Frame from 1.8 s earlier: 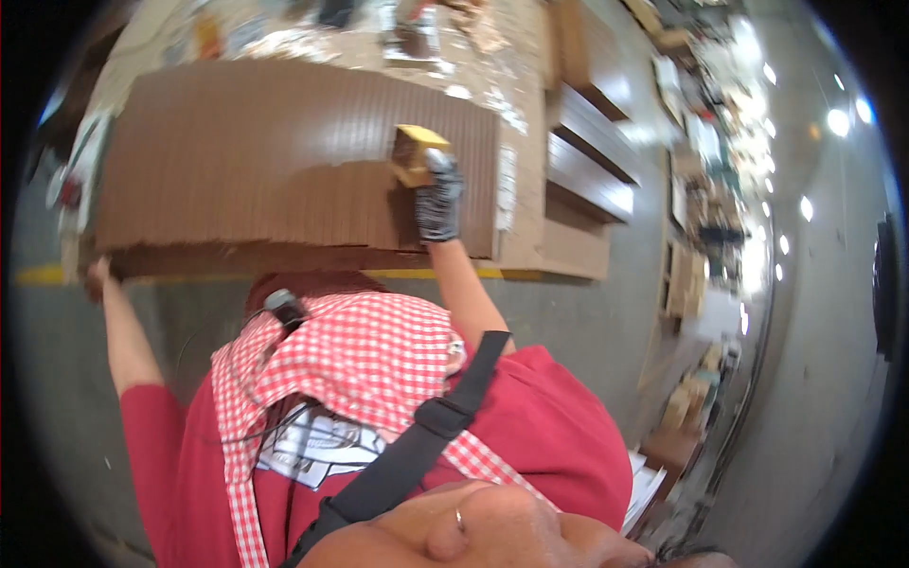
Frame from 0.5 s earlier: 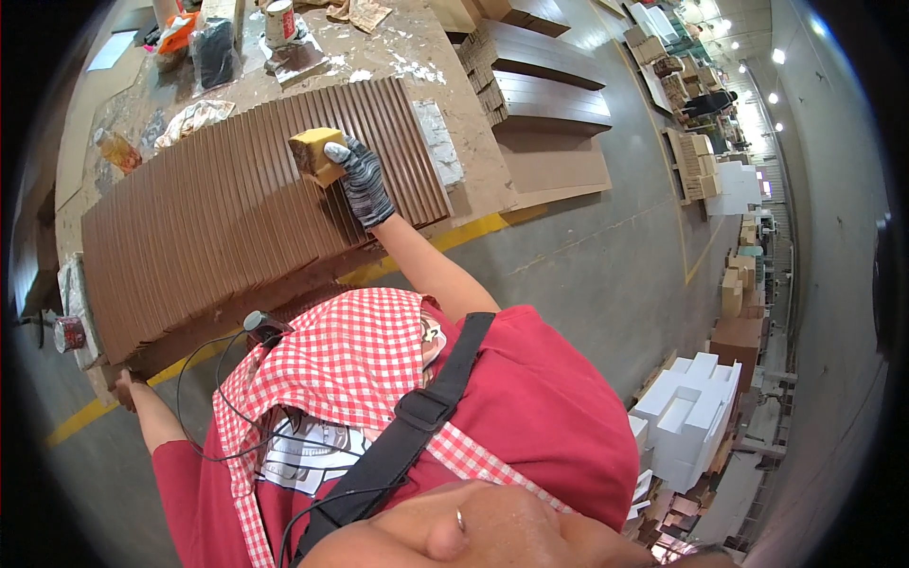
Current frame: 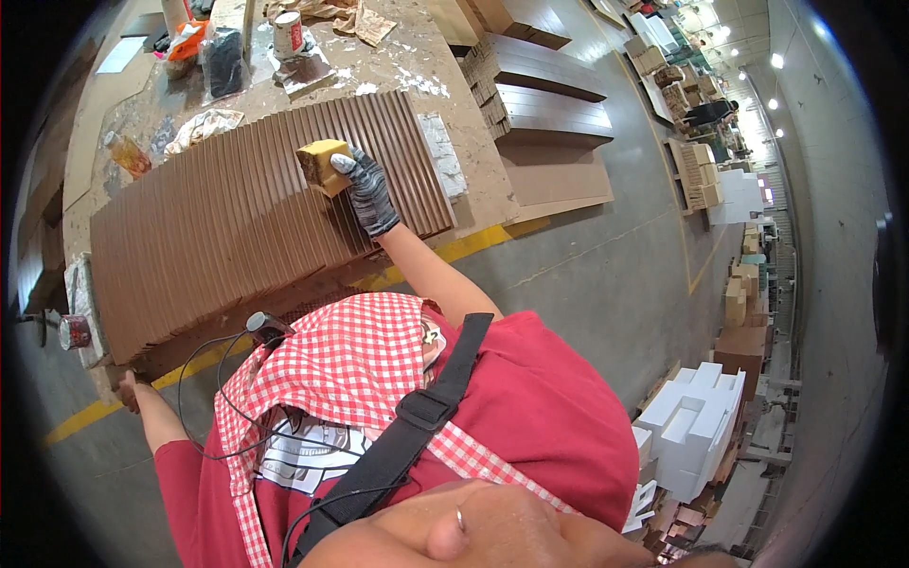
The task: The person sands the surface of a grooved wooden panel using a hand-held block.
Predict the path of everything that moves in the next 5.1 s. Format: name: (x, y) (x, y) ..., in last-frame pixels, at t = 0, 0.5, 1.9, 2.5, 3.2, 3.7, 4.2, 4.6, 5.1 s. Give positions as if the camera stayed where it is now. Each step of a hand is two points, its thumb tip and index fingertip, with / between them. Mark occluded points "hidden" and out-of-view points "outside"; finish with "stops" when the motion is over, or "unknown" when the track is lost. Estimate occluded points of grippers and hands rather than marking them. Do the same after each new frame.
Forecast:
yellow sponge block: (324, 165) (323, 166) (319, 163) (366, 136) (306, 128) (331, 237) (291, 155) (331, 285) (267, 124)
left hand: (122, 379)/(126, 399) (115, 393)/(128, 412) (119, 383)/(129, 401) (126, 365)/(124, 387) (129, 383)/(135, 405) (123, 390)/(131, 408) (127, 397)/(129, 414) (124, 399)/(122, 411) (121, 392)/(124, 407)
right hand: (335, 159)/(326, 157) (333, 159)/(322, 157) (336, 157)/(327, 151) (357, 144)/(363, 129) (309, 125)/(306, 115) (342, 233)/(333, 204) (297, 157)/(298, 144) (335, 283)/(326, 262) (263, 132)/(271, 114)

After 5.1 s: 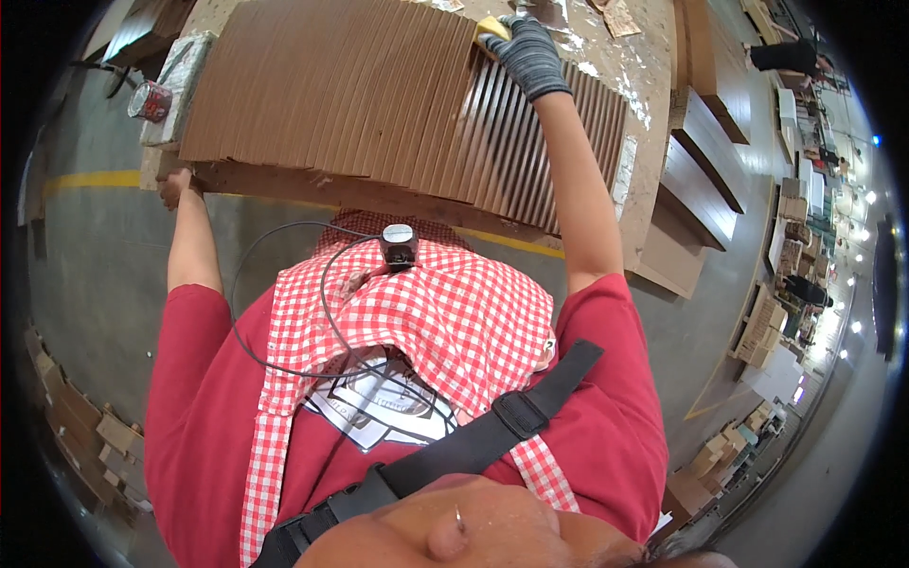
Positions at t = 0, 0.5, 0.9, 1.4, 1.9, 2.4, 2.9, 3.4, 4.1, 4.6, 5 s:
yellow sponge block: (491, 34) (451, 206) (466, 135) (501, 20) (441, 185) (455, 138) (475, 27) (420, 203) (457, 45) (429, 170) (457, 12)
right hand: (484, 39)/(499, 28) (451, 215)/(457, 184) (467, 141)/(464, 118) (503, 17)/(511, 9) (444, 199)/(442, 172) (467, 143)/(458, 119) (485, 21)/(490, 7) (424, 210)/(421, 178) (460, 47)/(466, 37) (430, 182)/(429, 147) (457, 8)/outside

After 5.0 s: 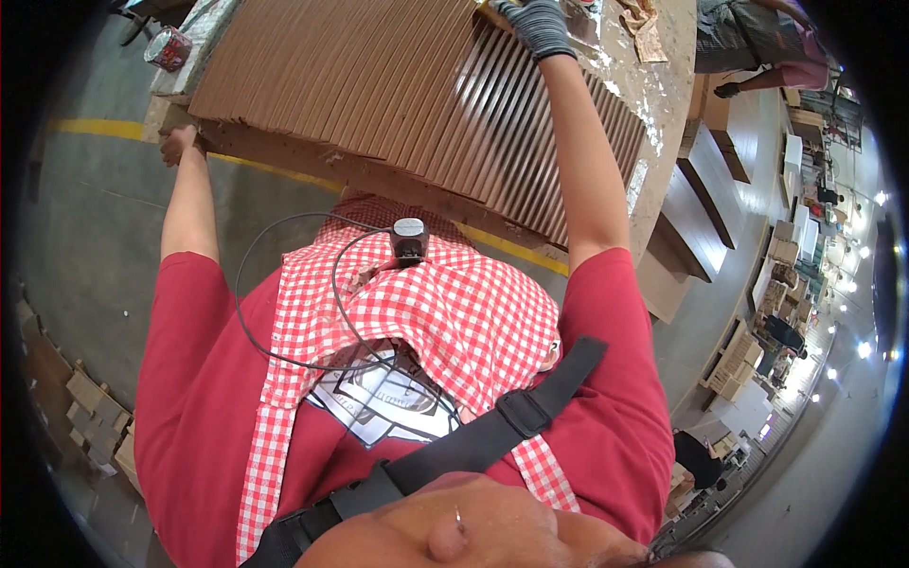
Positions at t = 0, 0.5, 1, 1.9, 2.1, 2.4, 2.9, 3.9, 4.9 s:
yellow sponge block: (493, 10) (415, 173) (516, 125) (521, 119) (522, 118) (529, 119) (542, 129) (660, 183) (599, 99)
left hand: (171, 127)/(171, 150) (173, 129)/(170, 148) (178, 126)/(172, 149) (178, 119)/(178, 139) (181, 122)/(175, 143) (191, 125)/(178, 143) (185, 126)/(165, 145) (195, 128)/(183, 143) (268, 48)/(280, 30)
right hand: (495, 5)/outside (422, 178)/(423, 148) (523, 131)/(533, 115) (528, 125)/(538, 109) (531, 124)/(540, 107) (538, 126)/(546, 110) (553, 138)/(559, 122) (661, 189)/(662, 171) (603, 96)/(612, 89)

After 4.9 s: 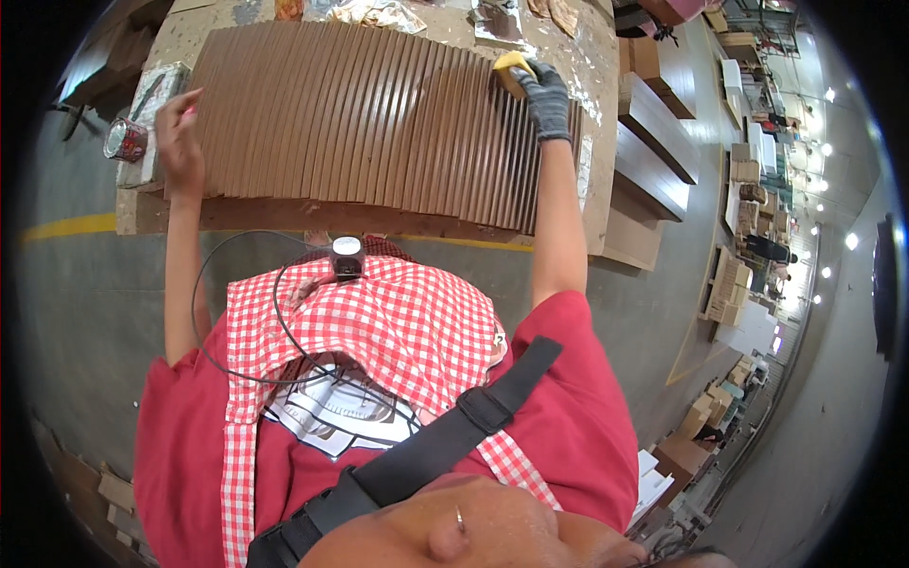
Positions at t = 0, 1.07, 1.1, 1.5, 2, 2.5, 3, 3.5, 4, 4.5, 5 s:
yellow sponge block: (513, 74) (528, 167) (531, 159) (509, 225) (472, 170) (478, 101) (501, 82) (490, 83) (464, 224) (478, 227) (496, 130)
left hand: (181, 120)/(188, 100) (268, 78)/(256, 59) (276, 74)/(263, 54) (276, 73)/(267, 53) (257, 111)/(249, 86) (240, 155)/(235, 126) (245, 147)/(242, 117) (240, 151)/(236, 122) (248, 130)/(244, 104) (256, 122)/(251, 97) (253, 126)/(248, 100)
right hand: (515, 69)/(524, 60) (526, 181)/(536, 163) (529, 170)/(539, 152) (517, 225)/(519, 206) (469, 191)/(484, 167) (474, 110)/(476, 91) (492, 89)/(501, 73) (488, 91)/(495, 76) (466, 233)/(472, 206) (478, 242)/(483, 213) (498, 139)/(506, 118)

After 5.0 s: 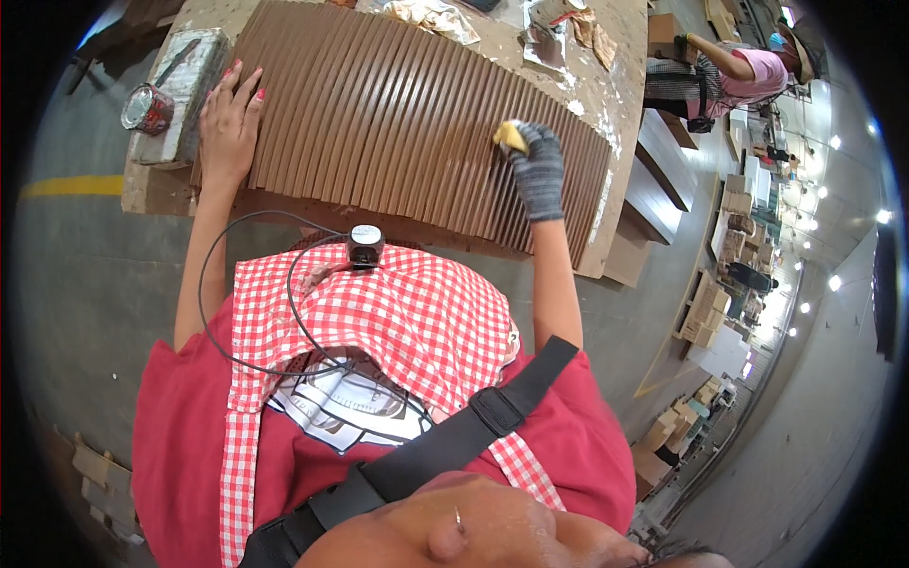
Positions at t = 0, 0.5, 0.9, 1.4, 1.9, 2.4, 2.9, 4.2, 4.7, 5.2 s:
yellow sponge block: (508, 138) (483, 61) (482, 70) (442, 175) (437, 197) (463, 74) (453, 54) (429, 199) (461, 67) (451, 51)
left hand: (258, 99)/(256, 70) (240, 121)/(242, 90) (245, 118)/(246, 88) (255, 104)/(254, 75) (267, 97)/(266, 68) (249, 112)/(249, 82) unknown
right hand: (509, 147)/(521, 127) (476, 68)/(491, 53) (472, 78)/(485, 65) (441, 188)/(450, 165) (434, 208)/(446, 176) (459, 83)/(471, 68) (445, 62)/(463, 47) (430, 209)/(440, 178) (455, 75)/(464, 58) (443, 58)/(458, 41)

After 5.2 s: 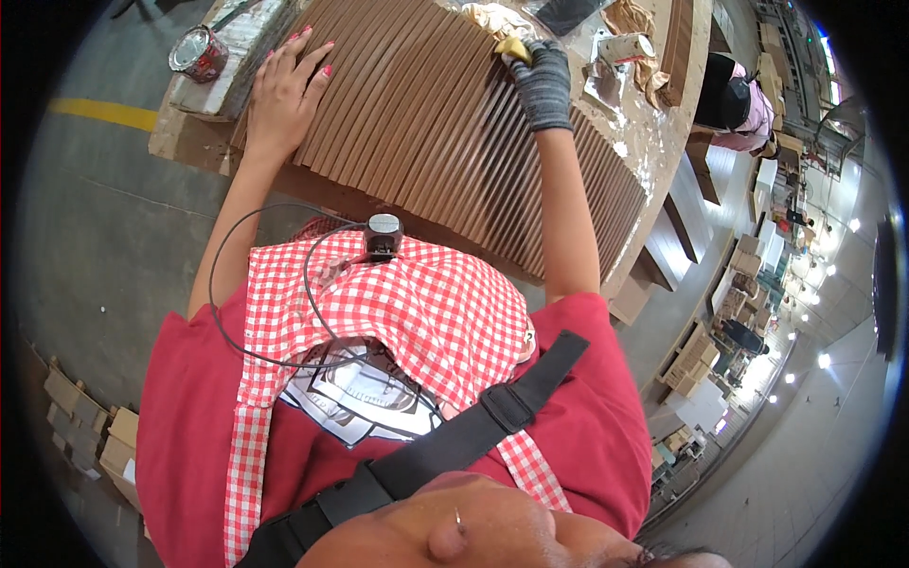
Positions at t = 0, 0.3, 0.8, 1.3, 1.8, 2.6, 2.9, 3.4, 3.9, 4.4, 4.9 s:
yellow sponge block: (510, 50) (482, 84) (439, 165) (436, 180) (433, 171) (472, 47) (498, 20) (435, 119) (420, 194) (425, 188) (401, 167)
right hand: (501, 55)/(518, 42) (476, 89)/(489, 71) (442, 181)/(450, 152) (439, 193)/(444, 162) (442, 190)/(437, 156) (465, 59)/(475, 44) (489, 26)/(503, 11) (448, 138)/(447, 110) (426, 212)/(417, 181) (432, 199)/(429, 166) (409, 179)/(401, 150)

